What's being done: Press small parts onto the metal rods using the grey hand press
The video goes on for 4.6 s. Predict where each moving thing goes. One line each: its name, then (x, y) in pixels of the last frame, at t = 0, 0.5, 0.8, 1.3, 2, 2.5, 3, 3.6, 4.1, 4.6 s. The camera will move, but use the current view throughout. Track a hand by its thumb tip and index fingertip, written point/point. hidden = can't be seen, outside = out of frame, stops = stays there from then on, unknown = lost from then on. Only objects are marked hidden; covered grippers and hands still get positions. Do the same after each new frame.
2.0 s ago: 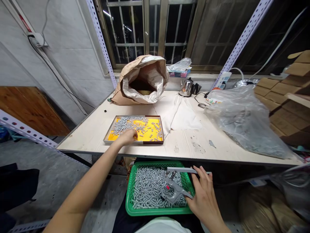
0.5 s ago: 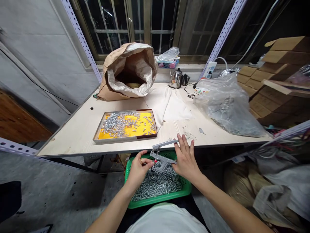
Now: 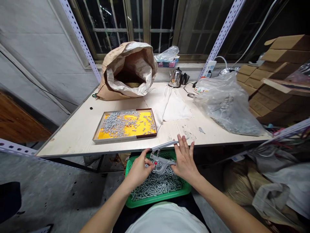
grey hand press: (164, 161) (164, 161) (164, 158) (161, 161) (174, 167) (175, 161) (168, 159) (166, 163) (163, 158) (169, 161)
small metal rod: (154, 165) (155, 166) (149, 159) (155, 167) hidden hidden hidden hidden hidden hidden
small metal rod: hidden hidden hidden hidden hidden hidden (158, 165) (157, 168) (156, 162) (147, 160)
left hand: (153, 166)/(150, 149) (155, 168)/(151, 148) (148, 157)/(141, 145) (156, 166)/(153, 173) (141, 146)/(141, 144) (144, 132)/(146, 133) (158, 164)/(151, 148) (159, 170)/(151, 148) (155, 158)/(153, 170) (149, 162)/(147, 170)
right hand: (173, 162)/(172, 144) (174, 160)/(171, 146) (172, 156)/(172, 151) (168, 156)/(172, 154) (183, 164)/(182, 152) (185, 160)/(185, 148) (177, 159)/(176, 145) (178, 160)/(175, 150) (171, 156)/(173, 153) (179, 157)/(179, 148)

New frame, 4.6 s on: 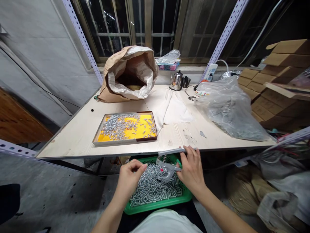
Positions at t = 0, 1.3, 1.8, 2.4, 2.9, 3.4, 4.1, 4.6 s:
grey hand press: (169, 166) (176, 169) (179, 170) (178, 170) (178, 171) (175, 170) (170, 165) (168, 160)
right hand: (180, 162)/(179, 152) (182, 165)/(185, 156) (184, 165)/(187, 156) (183, 166)/(187, 156) (182, 166)/(185, 157) (180, 165)/(184, 156) (177, 160)/(179, 152) (180, 160)/(177, 144)

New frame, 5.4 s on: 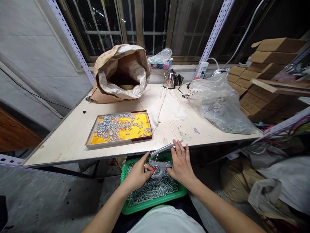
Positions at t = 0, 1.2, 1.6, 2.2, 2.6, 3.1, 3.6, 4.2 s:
grey hand press: (161, 164) (159, 161) (160, 166) (166, 168) (168, 165) (166, 159) (165, 163) (167, 160)
small metal rod: hidden hidden hidden hidden hidden (157, 166) (158, 171) (148, 157)
left hand: (153, 172)/(149, 152) (146, 161)/(149, 164) (153, 173)/(153, 177) (142, 131)/(143, 133) (145, 130)/(145, 128) (159, 166)/(156, 166) (160, 175)/(157, 174) (150, 157)/(152, 158)
right hand: (168, 164)/(169, 147) (168, 158)/(170, 156) (169, 161)/(169, 151) (178, 166)/(176, 154) (180, 163)/(178, 151) (177, 160)/(175, 144) (177, 164)/(173, 148) (174, 159)/(173, 157)

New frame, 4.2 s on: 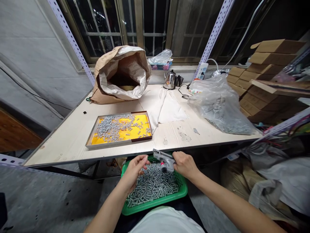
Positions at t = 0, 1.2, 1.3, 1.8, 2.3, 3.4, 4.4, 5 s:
grey hand press: (166, 161) (169, 175) (169, 174) (169, 171) (163, 158) (161, 166) (159, 169) (157, 168)
small metal rod: hidden hidden hidden hidden (150, 159) (154, 175) (150, 173) (151, 176)
left hand: (150, 158)/(151, 158) (136, 154)/(136, 153) (124, 137)/(126, 139) (125, 130)/(125, 129) (152, 161)/(149, 160) (158, 181)/(155, 179) (152, 171)/(154, 172) (154, 175)/(151, 181)
right hand: (174, 160)/(173, 158) (181, 174)/(177, 160) (181, 173)/(177, 160) (181, 171)/(177, 158) (174, 156)/(171, 144) (173, 165)/(169, 149) (170, 161)/(168, 153) (166, 161)/(167, 155)

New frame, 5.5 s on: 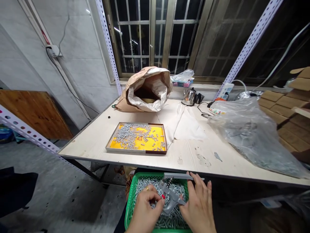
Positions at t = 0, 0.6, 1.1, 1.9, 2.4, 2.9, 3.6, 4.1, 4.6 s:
grey hand press: (173, 194) (187, 207) (180, 197) (175, 178) (171, 181) (173, 185) (176, 191) (175, 190) (171, 180)
small metal rod: hidden hidden hidden (152, 162) (161, 185) (163, 191) (168, 198) (167, 197) (161, 180)
left hand: (162, 201)/(162, 210) (145, 166)/(144, 169) (137, 147)/(138, 144) (154, 157)/(151, 150) (161, 186)/(160, 165) (163, 192)/(161, 165) (169, 204)/(167, 170) (170, 201)/(164, 171) (163, 178)/(164, 190)
right hand: (186, 196)/(186, 179) (197, 205)/(200, 188) (191, 193)/(192, 178) (189, 178)/(188, 164) (185, 181)/(183, 165) (185, 185)/(185, 167) (188, 196)/(185, 174) (187, 188)/(187, 175) (182, 180)/(182, 177)

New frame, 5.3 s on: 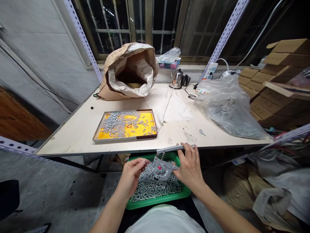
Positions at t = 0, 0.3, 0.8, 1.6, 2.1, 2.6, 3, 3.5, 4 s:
grey hand press: (167, 164) (172, 166) (170, 159) (166, 161) (166, 162) (165, 158) (161, 159) (173, 168) (173, 163)
small metal rod: hidden hidden (136, 133) (157, 165) (159, 168) (149, 154) (155, 167) hidden hidden
left hand: (147, 161)/(149, 163) (141, 155)/(141, 153) (139, 134)/(138, 138) (157, 166)/(156, 168) (159, 170)/(157, 173) (151, 153)/(155, 159) (159, 167)/(155, 171) (147, 168)/(147, 167) (126, 136)/(125, 135)
right hand: (177, 162)/(176, 149) (181, 163)/(181, 151) (179, 159)/(179, 146) (176, 162)/(174, 146) (177, 162)/(175, 146) (174, 157)/(173, 157) (169, 153)/(171, 148) (181, 162)/(182, 151) (180, 160)/(183, 150)

